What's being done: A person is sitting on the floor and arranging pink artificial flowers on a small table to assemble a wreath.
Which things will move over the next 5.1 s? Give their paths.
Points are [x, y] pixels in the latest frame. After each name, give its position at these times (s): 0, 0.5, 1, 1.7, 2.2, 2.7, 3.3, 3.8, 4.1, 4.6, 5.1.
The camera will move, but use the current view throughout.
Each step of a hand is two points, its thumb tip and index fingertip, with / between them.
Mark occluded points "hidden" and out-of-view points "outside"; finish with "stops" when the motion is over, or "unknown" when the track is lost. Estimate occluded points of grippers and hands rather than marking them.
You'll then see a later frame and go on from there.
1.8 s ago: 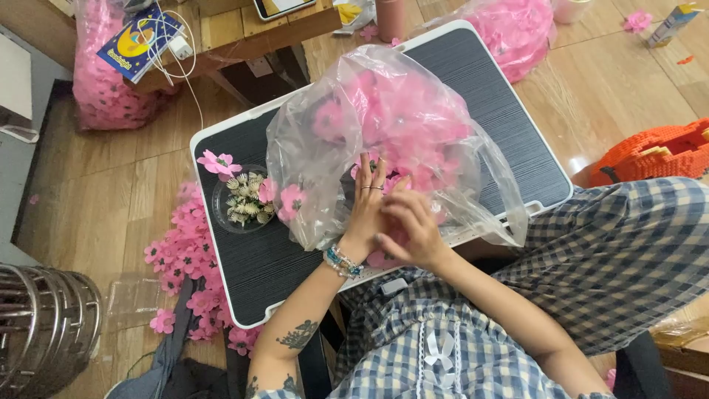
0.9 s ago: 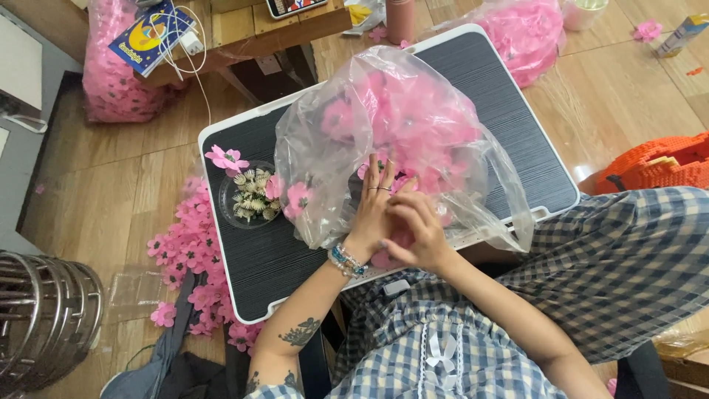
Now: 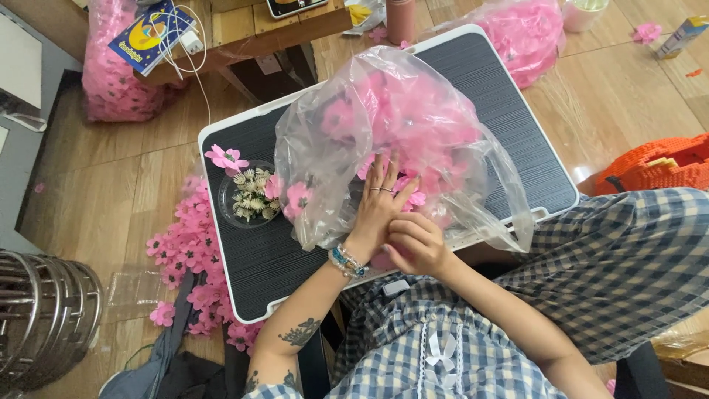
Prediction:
right hand: [382, 244]/[387, 238] [386, 228]/[389, 216] [380, 229]/[385, 216] [385, 223]/[392, 203] [376, 241]/[378, 228] [381, 239]/[384, 222] [380, 228]/[388, 206] [383, 228]/[386, 213] [382, 226]/[388, 206] [383, 230]/[389, 214] [380, 241]/[380, 234]

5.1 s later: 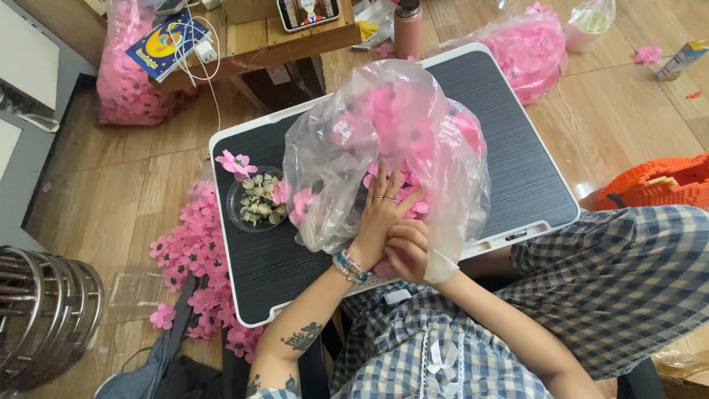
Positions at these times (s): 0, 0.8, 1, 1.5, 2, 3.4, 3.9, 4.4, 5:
right hand: [385, 249]/[386, 242] [393, 239]/[393, 230] [388, 236]/[390, 229] [386, 245]/[386, 236] [395, 227]/[398, 218] [383, 243]/[384, 234] [383, 249]/[387, 245] [385, 247]/[388, 238] [389, 235]/[393, 228]

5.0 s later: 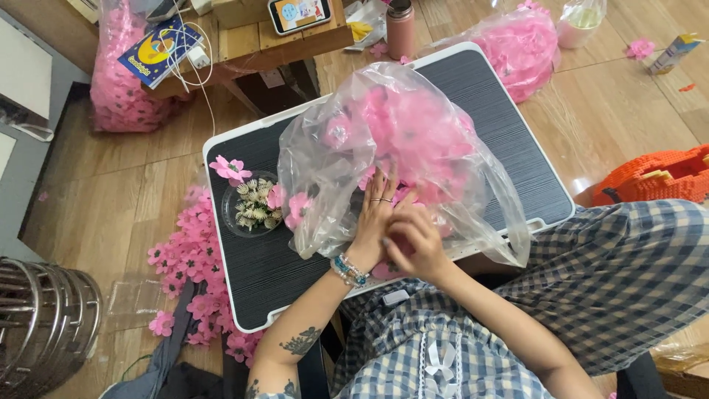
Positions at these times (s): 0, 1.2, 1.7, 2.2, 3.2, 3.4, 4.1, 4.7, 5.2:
clear plastic bag of pink flowers: [394, 158] [384, 159] [398, 159] [401, 165] [394, 162] [388, 162] [408, 163] stops
pink artificial flower: [403, 197] [396, 196] [400, 192] [341, 169] [367, 175] [359, 169] [358, 168] [339, 163] [356, 170]
left hand: [411, 208]/[418, 186] [409, 212]/[413, 180] [406, 203]/[407, 187] [350, 168]/[343, 155] [365, 178]/[379, 172] [356, 173]/[371, 163] [364, 175]/[342, 150] [338, 169]/[326, 147] [352, 174]/[319, 147]
right hand: [383, 238]/[386, 231] [377, 260]/[380, 248] [435, 212]/[455, 182] [446, 188]/[461, 168] [414, 214]/[417, 206] [403, 211]/[400, 201] [412, 157]/[395, 128] [391, 143]/[382, 111] [409, 166]/[404, 145]

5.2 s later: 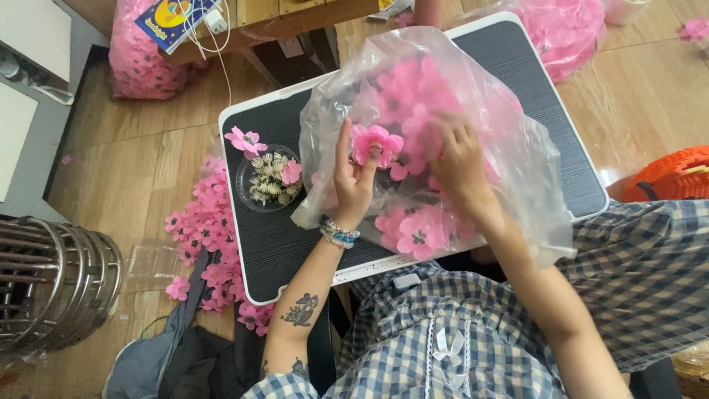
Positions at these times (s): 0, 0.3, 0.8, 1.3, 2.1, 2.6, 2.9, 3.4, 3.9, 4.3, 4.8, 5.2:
pink artificial flower: [376, 145] [386, 154] [397, 161] [407, 166] [384, 150] [411, 167] [403, 163] [409, 170] [428, 179] stops
pink artificial flower: [427, 139] [429, 152] [441, 164] [436, 175] [413, 163] [436, 190] [435, 184] [442, 182] [445, 182] [446, 183] [446, 181] [449, 177]
left hand: [371, 149]/[338, 119] [389, 161]/[380, 140] [410, 176]/[394, 147] [425, 185]/[398, 153] [408, 174]/[372, 137] [421, 192]/[400, 159] [414, 181]/[392, 149] [423, 184]/[415, 165] [427, 194]/[430, 180] [433, 196]/[436, 183] stops
right hand: [433, 144]/[429, 121] [439, 159]/[437, 149] [453, 169]/[450, 151] [436, 177]/[439, 159] outside [426, 200]/[436, 174] [438, 179]/[444, 161] [436, 193]/[456, 168] [443, 190]/[440, 183] [444, 186]/[447, 186] [443, 188]/[446, 181] [446, 185]/[439, 179]

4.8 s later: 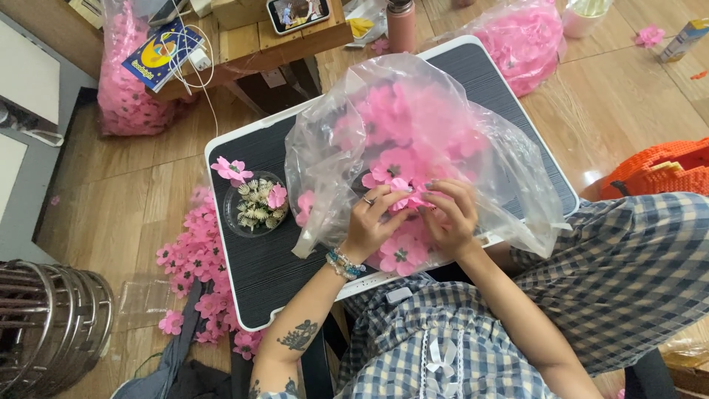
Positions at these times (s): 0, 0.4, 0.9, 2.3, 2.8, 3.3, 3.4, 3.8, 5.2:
left hand: [413, 209]/[410, 195] [416, 211]/[411, 194] [410, 207]/[402, 187] [399, 203]/[409, 202] [417, 215]/[404, 210] [419, 211]/[409, 193] [419, 210]/[410, 194] [413, 212]/[409, 190] [404, 208]/[400, 195]
right hand: [420, 202]/[422, 196] [421, 199]/[415, 193] [417, 216]/[405, 193] [411, 204]/[414, 180] [411, 209]/[410, 205] [410, 202]/[415, 198] [412, 203]/[417, 199] [411, 206]/[411, 202] [397, 221]/[409, 184]

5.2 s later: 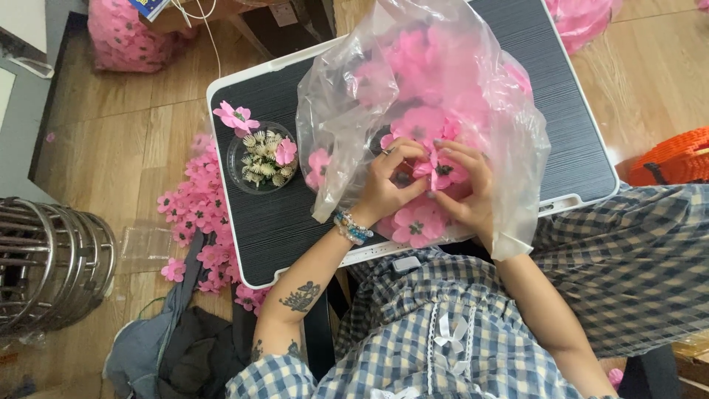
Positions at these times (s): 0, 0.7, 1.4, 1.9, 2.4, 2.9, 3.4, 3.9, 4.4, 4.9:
pink artificial flower: [425, 165] [427, 158] [440, 167] [422, 160] [429, 161] [426, 158] [427, 160] [432, 152] [434, 172] [439, 168]
left hand: [430, 175]/[428, 161] [423, 166]/[421, 136] [425, 162]/[433, 132] [411, 153]/[422, 146] [415, 151]/[420, 143] [416, 147]/[415, 136] [431, 176]/[425, 140] [423, 162]/[422, 143] [436, 181]/[438, 154] [436, 177]/[439, 156]
right hand: [422, 189]/[441, 149] [443, 169]/[445, 154] [422, 184]/[459, 134] [429, 178]/[443, 149] [428, 186]/[440, 157] [444, 179]/[440, 169] [459, 166]/[452, 164] [433, 185]/[460, 139] [423, 191]/[444, 141] [440, 179]/[458, 153]

